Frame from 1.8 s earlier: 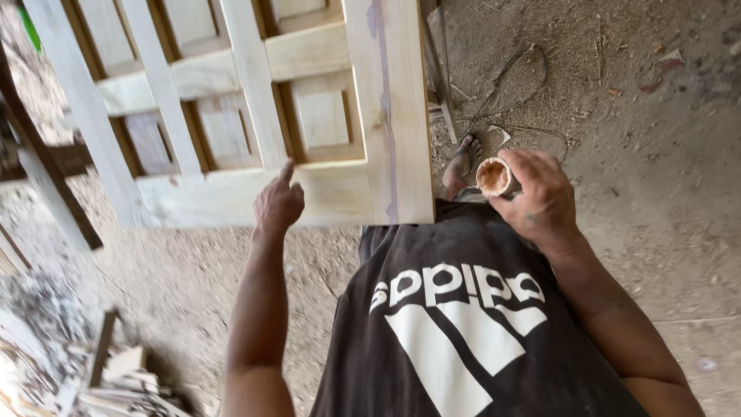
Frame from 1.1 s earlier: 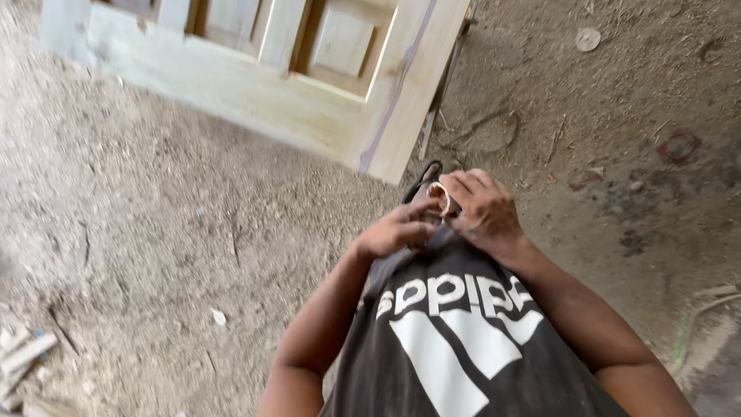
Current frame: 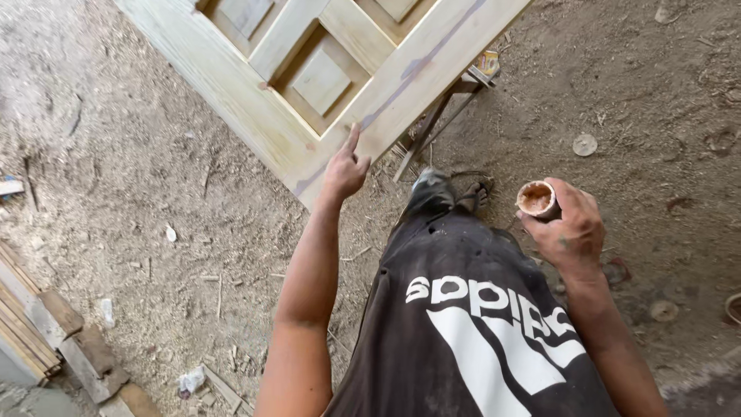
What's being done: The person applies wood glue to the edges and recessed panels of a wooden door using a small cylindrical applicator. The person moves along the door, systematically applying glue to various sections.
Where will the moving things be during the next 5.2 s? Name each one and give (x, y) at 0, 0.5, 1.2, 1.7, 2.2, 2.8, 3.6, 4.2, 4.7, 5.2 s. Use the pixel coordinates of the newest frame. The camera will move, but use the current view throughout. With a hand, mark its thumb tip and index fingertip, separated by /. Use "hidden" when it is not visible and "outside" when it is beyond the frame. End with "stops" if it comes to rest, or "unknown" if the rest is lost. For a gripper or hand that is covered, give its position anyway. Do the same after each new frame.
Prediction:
small cylindrical cup of wood filler: (537, 199) (557, 128) outside outside outside outside outside outside outside outside
left hand: (362, 163)/(352, 130) (505, 153)/(534, 121) (544, 22)/outside outside (501, 25)/(453, 38) (531, 3)/(480, 13) (444, 0)/outside outside outside outside
right hand: (521, 215)/(548, 183) (542, 144)/(565, 102) outside outside outside outside outside outside outside outside

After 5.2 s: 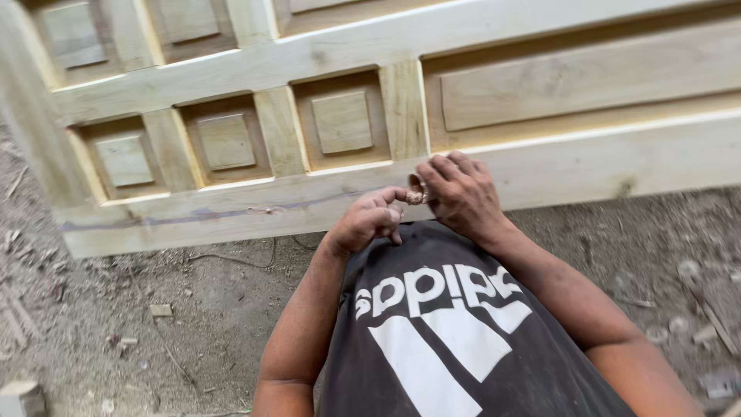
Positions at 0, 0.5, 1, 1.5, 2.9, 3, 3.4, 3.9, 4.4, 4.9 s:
small cylindrical cup of wood filler: (417, 188) (488, 178) (497, 184) (506, 189) (492, 188) (492, 185) (489, 186) (486, 181) (415, 144) (445, 96)
left hand: (393, 215)/(414, 199) (341, 163)/(323, 131) (410, 173)/(410, 129) (408, 158)/(414, 120) (388, 219)/(401, 182) (377, 221)/(385, 182) (392, 220)/(373, 185) (414, 209)/(409, 182) (423, 177)/(441, 156) (341, 53)/(313, 29)
right hand: (431, 188)/(423, 167) (485, 194)/(493, 160) (491, 195)/(504, 163) (498, 198)/(514, 171) (485, 196)/(497, 166) (485, 196)/(496, 166) (484, 195)/(494, 164) (481, 194)/(490, 159) (423, 147)/(415, 117) (444, 111)/(448, 69)

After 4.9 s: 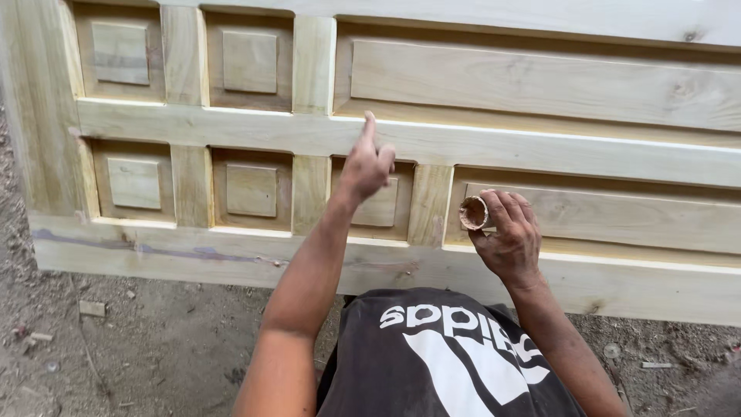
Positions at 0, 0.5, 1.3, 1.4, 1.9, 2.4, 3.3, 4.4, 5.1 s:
small cylindrical cup of wood filler: (475, 213) (552, 216) (567, 178) (564, 180) (572, 168) (560, 185) (555, 191) (529, 193) (405, 155)
left hand: (390, 152)/(365, 118) (406, 106)/(361, 113) (568, 193)/(580, 162) (574, 219)/(564, 184) (433, 144)/(399, 118) (418, 148)/(388, 117) (546, 219)/(559, 187) (510, 227)/(521, 195) (329, 204)/(332, 170)
right hand: (470, 223)/(483, 194) (542, 227)/(559, 193) (566, 190)/(576, 157) (565, 182)/(574, 158) (569, 178)/(584, 151) (556, 195)/(570, 165) (557, 192)/(559, 170) (527, 203)/(535, 176) (398, 168)/(406, 136)

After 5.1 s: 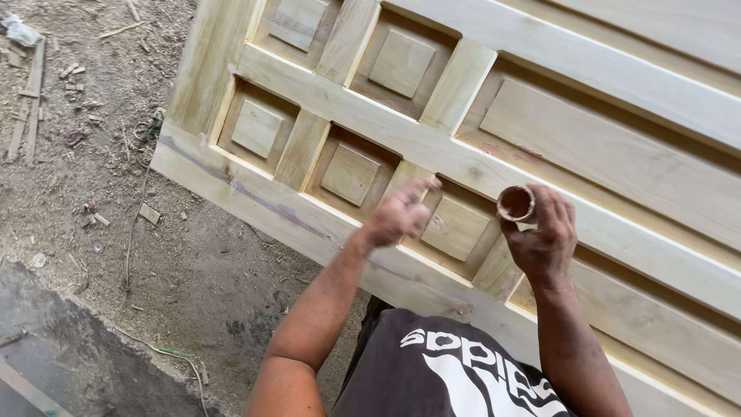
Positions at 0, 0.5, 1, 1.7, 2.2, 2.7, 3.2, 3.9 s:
small cylindrical cup of wood filler: (516, 204) (507, 198) (502, 208) (524, 223) (514, 217) (515, 224) (503, 216) (523, 249)
left hand: (420, 218)/(434, 188) (369, 164)/(381, 133) (397, 166)/(398, 125) (408, 147)/(401, 120) (321, 116)/(332, 85) (308, 97)/(325, 89) (308, 91)/(318, 69) (416, 150)/(446, 137)
right hand: (502, 213)/(527, 187) (486, 205)/(518, 181) (480, 215)/(512, 190) (498, 224)/(534, 199) (493, 221)/(527, 198) (494, 229)/(526, 209) (483, 221)/(515, 195) (505, 250)/(543, 232)

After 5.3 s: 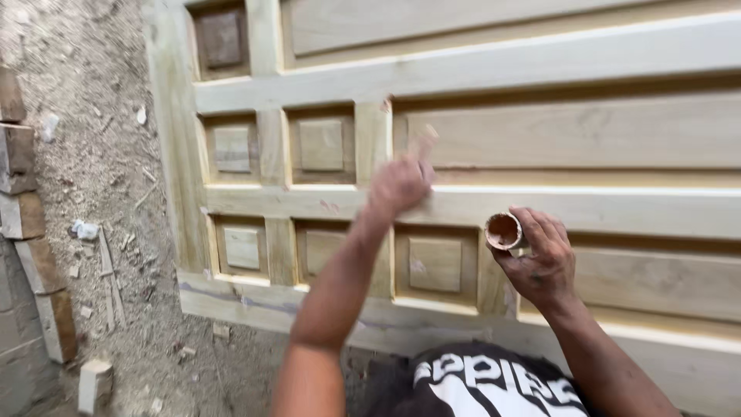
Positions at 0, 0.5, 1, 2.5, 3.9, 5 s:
small cylindrical cup of wood filler: (504, 232) (416, 206) (456, 182) hidden outside outside
left hand: (426, 163)/(430, 133) (413, 236)/(436, 216) (328, 126)/(308, 89) (465, 215)/(467, 206) outside outside
right hand: (494, 240)/(514, 205) (423, 207)/(413, 185) (434, 191)/(460, 161) (416, 190)/(415, 158) outside outside

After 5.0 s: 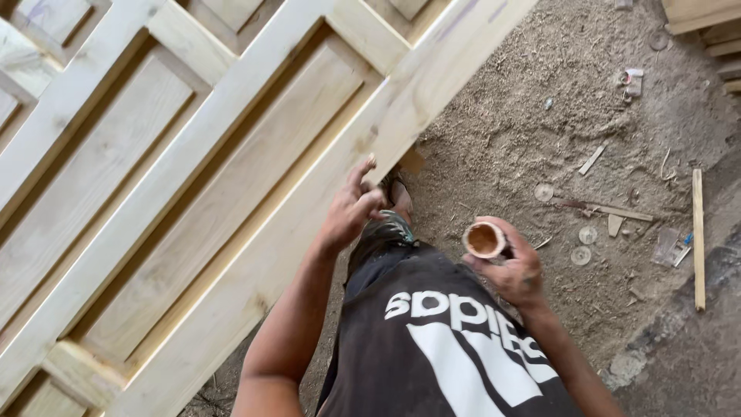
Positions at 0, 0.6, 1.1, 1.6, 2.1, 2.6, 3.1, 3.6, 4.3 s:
small cylindrical cup of wood filler: (485, 241) (528, 90) outside outside outside outside outside outside outside
left hand: (379, 194)/(372, 158) (408, 107)/(379, 84) (429, 66)/(410, 36) (436, 70)/(418, 58) outside outside outside outside outside
right hand: (466, 256)/(483, 221) (506, 115)/(523, 70) (537, 8)/outside outside outside outside outside outside outside

